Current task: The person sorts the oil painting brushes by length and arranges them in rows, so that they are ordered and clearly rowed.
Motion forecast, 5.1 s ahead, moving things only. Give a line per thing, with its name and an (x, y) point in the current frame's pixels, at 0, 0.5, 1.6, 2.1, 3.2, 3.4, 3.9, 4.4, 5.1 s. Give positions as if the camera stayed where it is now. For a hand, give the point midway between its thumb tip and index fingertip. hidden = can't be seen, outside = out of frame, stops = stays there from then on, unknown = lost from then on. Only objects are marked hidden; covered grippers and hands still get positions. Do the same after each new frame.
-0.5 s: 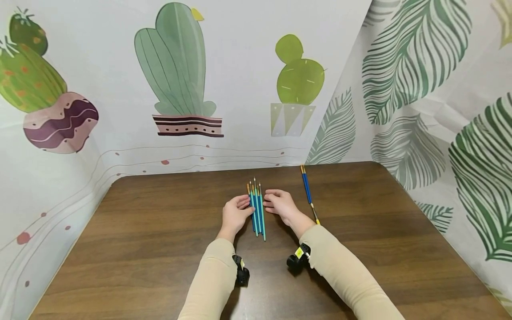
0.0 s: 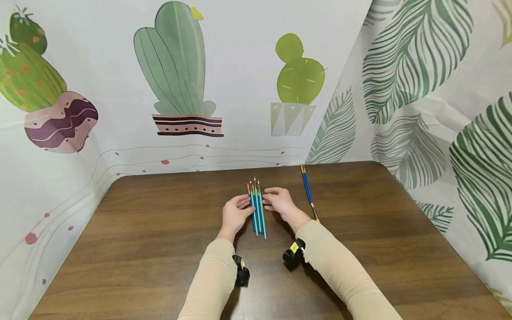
long mint-green paintbrush: (262, 211) (264, 211) (265, 211) (267, 210) (281, 211) (286, 212) (301, 213) (320, 216) (331, 226)
right hand: (264, 193) (262, 192) (263, 194) (265, 194) (279, 193) (282, 192) (296, 190) (314, 193) (327, 203)

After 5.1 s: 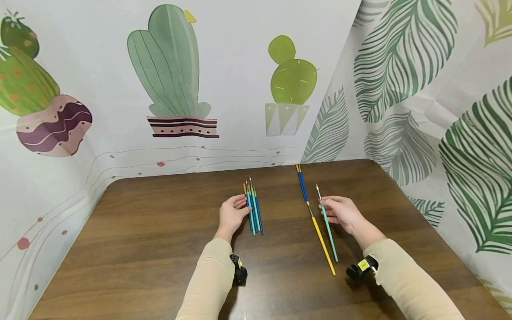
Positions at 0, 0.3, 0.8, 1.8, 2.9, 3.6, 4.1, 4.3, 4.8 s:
long mint-green paintbrush: (326, 223) (328, 227) (325, 229) (321, 233) (321, 234) (320, 236) (325, 233) (324, 233) (320, 235)
right hand: (322, 201) (322, 205) (321, 208) (318, 211) (319, 211) (322, 211) (319, 201) (321, 200) (320, 204)

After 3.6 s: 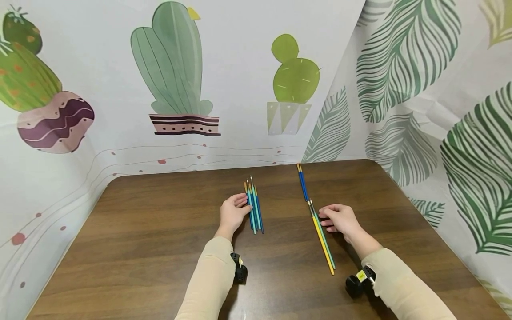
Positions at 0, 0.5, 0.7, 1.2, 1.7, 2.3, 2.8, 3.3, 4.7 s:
right hand: (323, 211) (320, 201) (322, 200) (321, 204) (322, 204) (319, 207) (320, 207) (322, 205) (274, 194)

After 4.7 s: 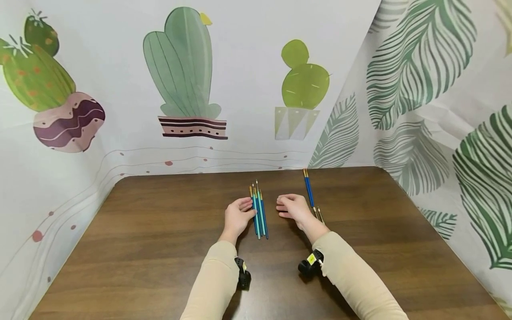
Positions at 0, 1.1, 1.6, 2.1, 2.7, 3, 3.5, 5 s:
dark blue paintbrush: (263, 215) (263, 215) (263, 216) (265, 215) (264, 214) (266, 214) (272, 211) (303, 201)
right hand: (280, 199) (265, 199) (262, 204) (262, 204) (262, 202) (263, 200) (269, 199) (305, 189)

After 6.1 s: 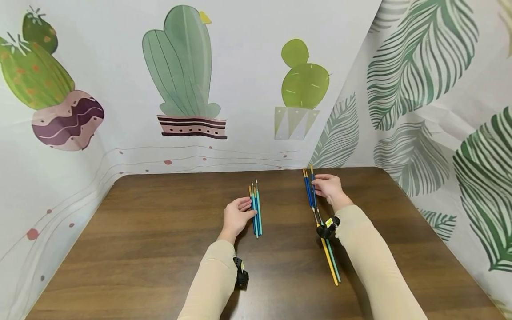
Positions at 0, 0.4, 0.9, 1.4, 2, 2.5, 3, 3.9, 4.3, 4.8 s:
right hand: (315, 180) (315, 179) (315, 181) (314, 181) (314, 181) (316, 181) (320, 180) (288, 187) (277, 191) (268, 194)

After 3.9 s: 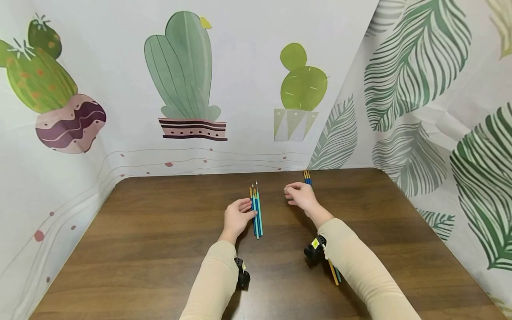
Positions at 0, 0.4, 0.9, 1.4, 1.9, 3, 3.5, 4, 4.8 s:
slim mint-green paintbrush: (260, 209) (260, 209) (260, 209) (260, 209) (259, 207) (260, 208) (264, 208) (268, 209) (275, 208)
right hand: (287, 188) (277, 192) (268, 195) (264, 196) (261, 196) (259, 196) (262, 196) (266, 196) (273, 196)

